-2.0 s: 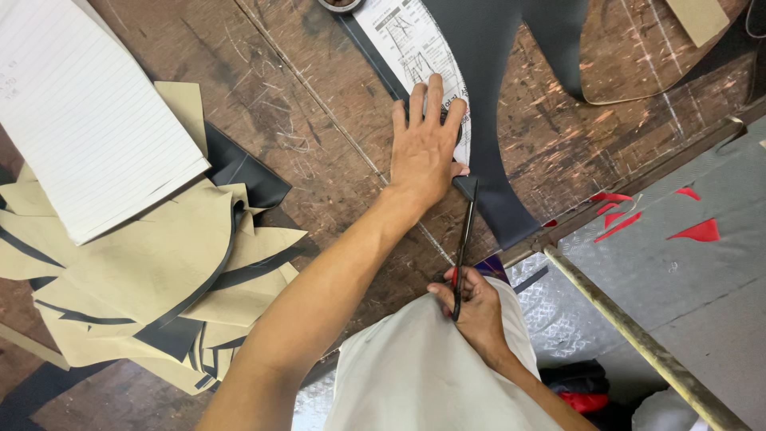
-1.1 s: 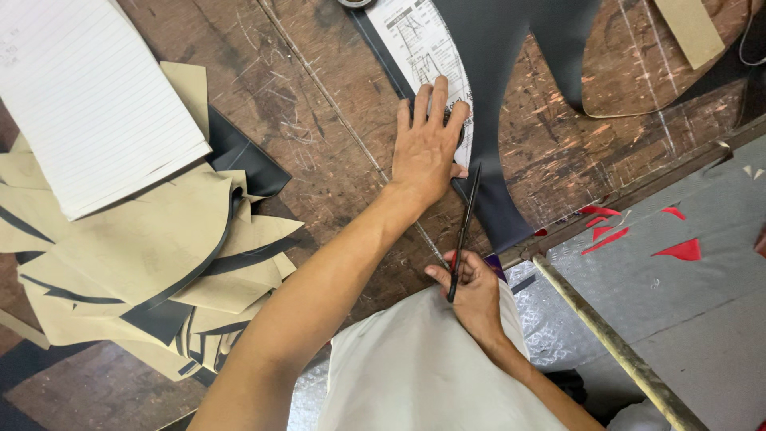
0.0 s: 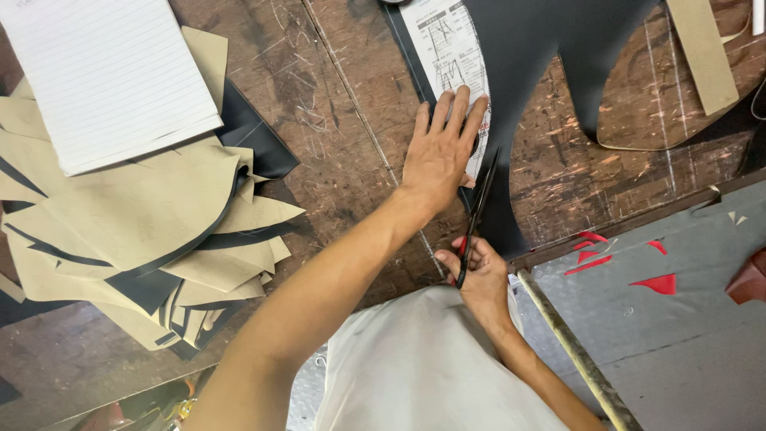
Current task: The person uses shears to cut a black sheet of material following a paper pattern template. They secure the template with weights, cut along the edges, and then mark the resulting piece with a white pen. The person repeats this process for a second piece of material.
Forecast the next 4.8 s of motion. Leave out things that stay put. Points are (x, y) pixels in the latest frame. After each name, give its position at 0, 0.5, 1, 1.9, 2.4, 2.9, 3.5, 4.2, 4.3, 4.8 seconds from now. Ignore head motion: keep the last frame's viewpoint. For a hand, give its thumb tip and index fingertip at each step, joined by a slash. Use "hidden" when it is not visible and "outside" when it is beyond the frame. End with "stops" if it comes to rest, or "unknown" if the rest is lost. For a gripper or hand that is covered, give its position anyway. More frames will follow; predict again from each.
black and red shears: (475, 215) (486, 204) (493, 187) (512, 147) (516, 129) (517, 107) (517, 83) (512, 40) (511, 32) (509, 16)
left hand: (470, 189)/(482, 96) (469, 184)/(483, 91) (470, 183)/(483, 89) (474, 175)/(487, 84) (475, 177)/(489, 84) (475, 173)/(489, 83) (473, 169)/(487, 84) stops
right hand: (438, 253)/(452, 246) (452, 243)/(466, 236) (464, 229)/(475, 221) (488, 199)/(498, 189) (498, 186)/(508, 173) (500, 164)/(509, 152) (508, 139)/(512, 126) (508, 99)/(511, 84) (506, 91)/(509, 77) (508, 77)/(515, 62)

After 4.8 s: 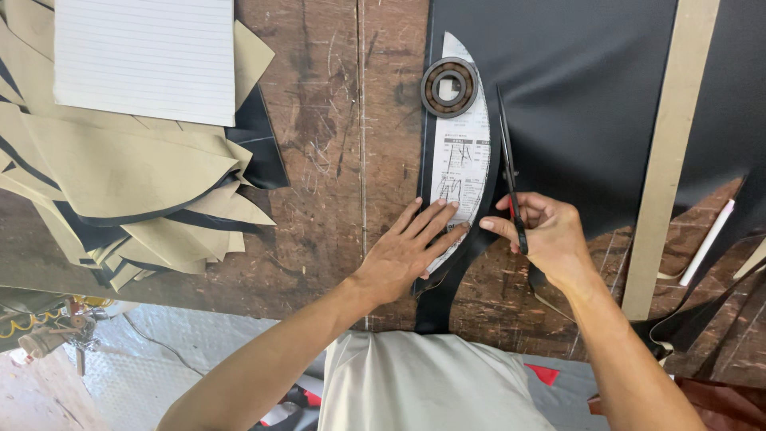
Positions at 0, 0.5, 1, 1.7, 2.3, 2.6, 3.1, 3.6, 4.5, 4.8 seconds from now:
black and red shears: (511, 174) (513, 160) (512, 149) (518, 118) (524, 94) (522, 77) (514, 62) (503, 46) (454, 313) (445, 300)
small dark bearing weight: hidden hidden (425, 239) (425, 239) (425, 239) (425, 239) (425, 239) (425, 239) (425, 239) (433, 224)
left hand: (424, 276)/(465, 223) (437, 289)/(460, 223) (462, 156)/(455, 55) (463, 152)/(452, 54) (459, 146)/(448, 49) (458, 146)/(447, 47) (457, 144)/(448, 43) (458, 145)/(446, 44) (473, 129)/(459, 60) (428, 253)/(437, 209)
right hand: (485, 225)/(498, 209) (489, 212)/(501, 197) (494, 203)/(504, 188) (509, 177)/(514, 159) (526, 154)/(531, 135) (527, 136)/(535, 115) (525, 123)/(531, 102) (514, 106)/(521, 86) (435, 354)/(442, 337) (426, 337)/(432, 324)

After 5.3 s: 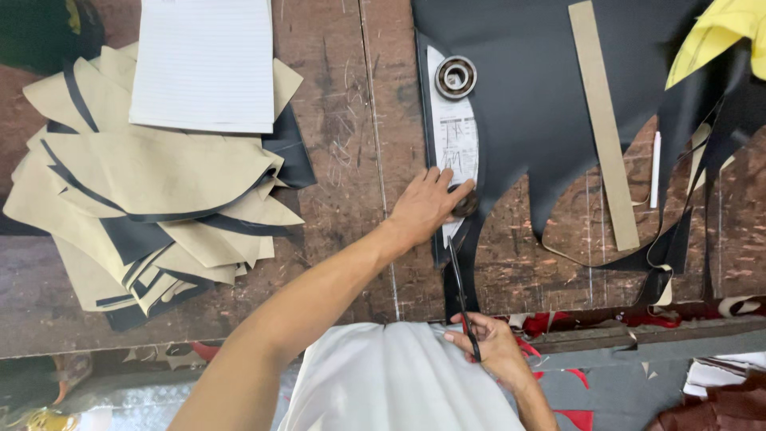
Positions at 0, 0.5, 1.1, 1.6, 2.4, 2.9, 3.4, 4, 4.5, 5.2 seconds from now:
black and red shears: (462, 299) (457, 345) (443, 314) (440, 313) (440, 316) (440, 306) (441, 295) (441, 282) (439, 266) (439, 250)
left hand: (446, 215)/(469, 179) (413, 247)/(417, 245) (432, 263)/(432, 265) (428, 264)/(429, 266) (428, 263)/(428, 266) (429, 265)/(428, 269) (429, 266)/(427, 269) (427, 271)/(427, 271) (426, 272)/(426, 272) (424, 280)/(421, 279)
right hand: (447, 338)/(452, 325) (450, 391)/(450, 373) (426, 355)/(431, 342) (422, 354)/(430, 341) (421, 355)/(430, 344) (421, 348)/(429, 337) (421, 333)/(430, 322) (421, 320)/(431, 309) (421, 304)/(429, 295) (419, 286)/(429, 278)

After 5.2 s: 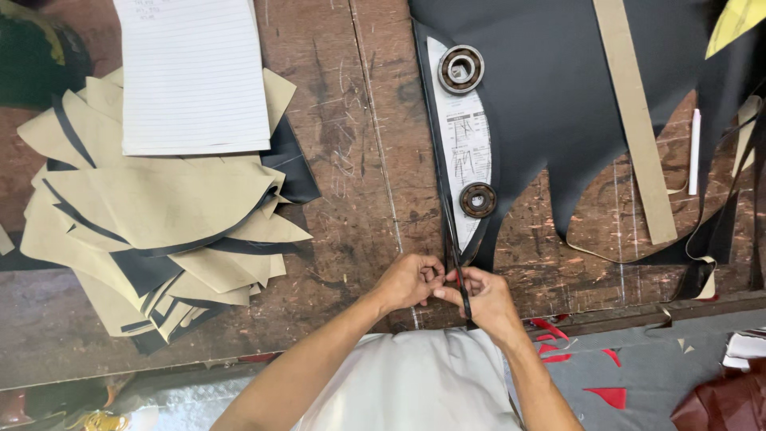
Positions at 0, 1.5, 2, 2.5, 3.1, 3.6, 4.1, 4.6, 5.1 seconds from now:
black and red shears: (456, 251) (446, 198) (443, 180) (440, 166) (439, 147) (435, 131) (432, 119) (430, 109) (429, 107)
thin trimmed strip of material: (444, 245) (441, 245) (440, 241) (438, 233) (439, 223) (438, 217) (437, 211) (436, 206) (435, 204)
left hand: (442, 283)/(439, 283) (437, 293)/(438, 285) (435, 291)/(437, 287) (436, 294)/(438, 287) (436, 297)/(438, 292) (434, 299)/(438, 295) (436, 301)/(439, 297) stops
right hand: (437, 292)/(447, 281) (426, 233)/(436, 227) (421, 213)/(432, 208) (420, 199)/(431, 196) (417, 178)/(429, 175) (413, 162)/(425, 159) (411, 152)/(423, 150) (406, 140)/(419, 139) (406, 139)/(421, 139)

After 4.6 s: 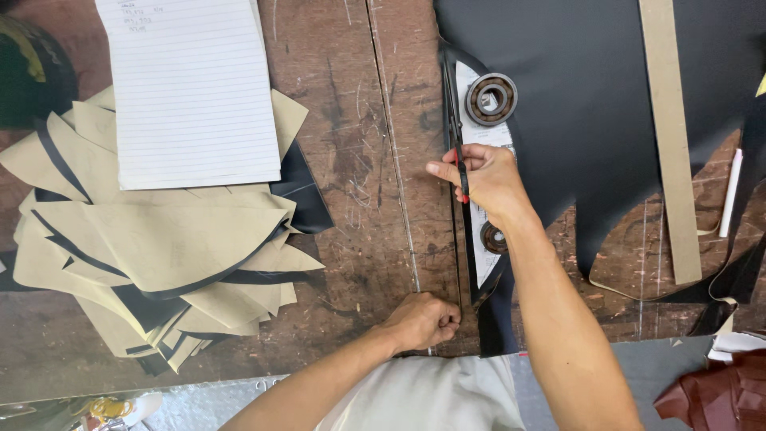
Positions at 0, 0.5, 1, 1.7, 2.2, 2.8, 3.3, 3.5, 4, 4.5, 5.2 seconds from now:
black and red shears: (457, 129) (456, 127) (487, 203) (752, 251) hidden hidden (717, 288) stops
large silver bearing weight: (491, 99) (491, 99) (491, 99) (491, 99) (491, 99) (470, 105) (331, 146) stops
small dark bearing weight: (493, 237) (493, 237) (493, 242) (492, 248) (425, 225) (328, 221) stops
curved printed paper template: (490, 138) (490, 138) (490, 138) (490, 138) (490, 138) (490, 138) (490, 138) (444, 165) (441, 160) (366, 213) (368, 202)
white pen: (730, 194) (730, 194) (730, 194) (730, 194) (730, 194) (709, 204) (646, 262) (596, 260) (567, 281) (553, 271) (474, 274)
thin trimmed strip of material: (456, 233) (456, 232) (441, 315) (342, 341) stops
left hand: (451, 333)/(452, 326) (452, 331)/(455, 326) (414, 344)/(414, 338) (480, 279)/(473, 245) (437, 248)/(439, 222) (478, 133)/(473, 77) (413, 174)/(392, 154) (454, 240)/(426, 221) (443, 234)/(433, 232) (407, 285)/(394, 279) (437, 265)/(427, 217)
right hand: (430, 169)/(444, 166) (431, 167)/(446, 164) (470, 242)/(476, 230) (727, 260)/(754, 261) (715, 244)/(750, 216) (701, 234)/(751, 192) (651, 274)/(644, 251) (610, 268)/(594, 249) (561, 294)/(552, 272) (536, 272)/(525, 264) (457, 282)/(447, 273)

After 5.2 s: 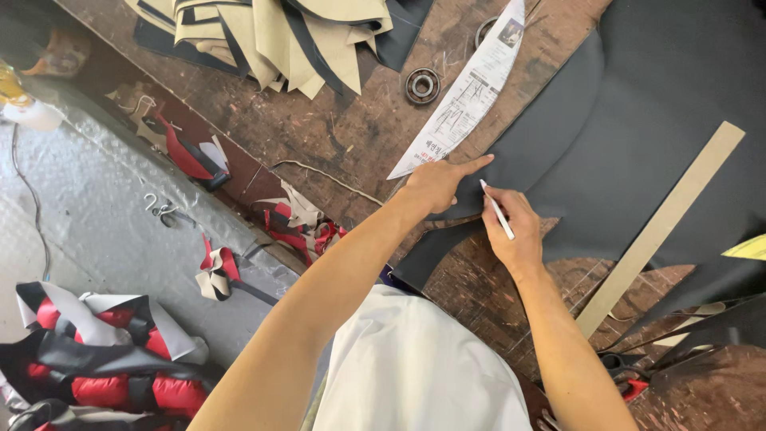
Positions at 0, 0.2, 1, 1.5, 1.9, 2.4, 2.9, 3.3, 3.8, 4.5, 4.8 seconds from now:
white pen: (497, 210) (493, 220) (520, 194) (522, 195) (529, 215) (601, 260) (683, 178) (690, 164) (667, 148) (661, 156) (661, 155)
curved black piece with beige backing: (539, 134) (539, 134) (539, 134) (539, 134) (539, 134) (563, 138) (650, 119) (625, 107) (606, 112) (617, 111) (618, 113)
left hand: (453, 202)/(492, 154) (453, 203)/(493, 154) (453, 185)/(504, 140) (449, 194)/(503, 140) (457, 191)/(489, 136) (549, 207)/(561, 148) (743, 50)/(724, 7) (549, 180)/(545, 162) (545, 186)/(544, 166) (548, 200)/(565, 167) (546, 200)/(564, 168)
right hand: (481, 202)/(482, 189) (477, 215)/(478, 202) (508, 186)/(508, 174) (511, 186)/(513, 178) (517, 209)/(517, 200) (540, 253)/(583, 216) (642, 158)/(657, 163) (615, 159)/(666, 142) (600, 161)/(642, 125) (603, 158)/(650, 127) (602, 158)/(651, 125)

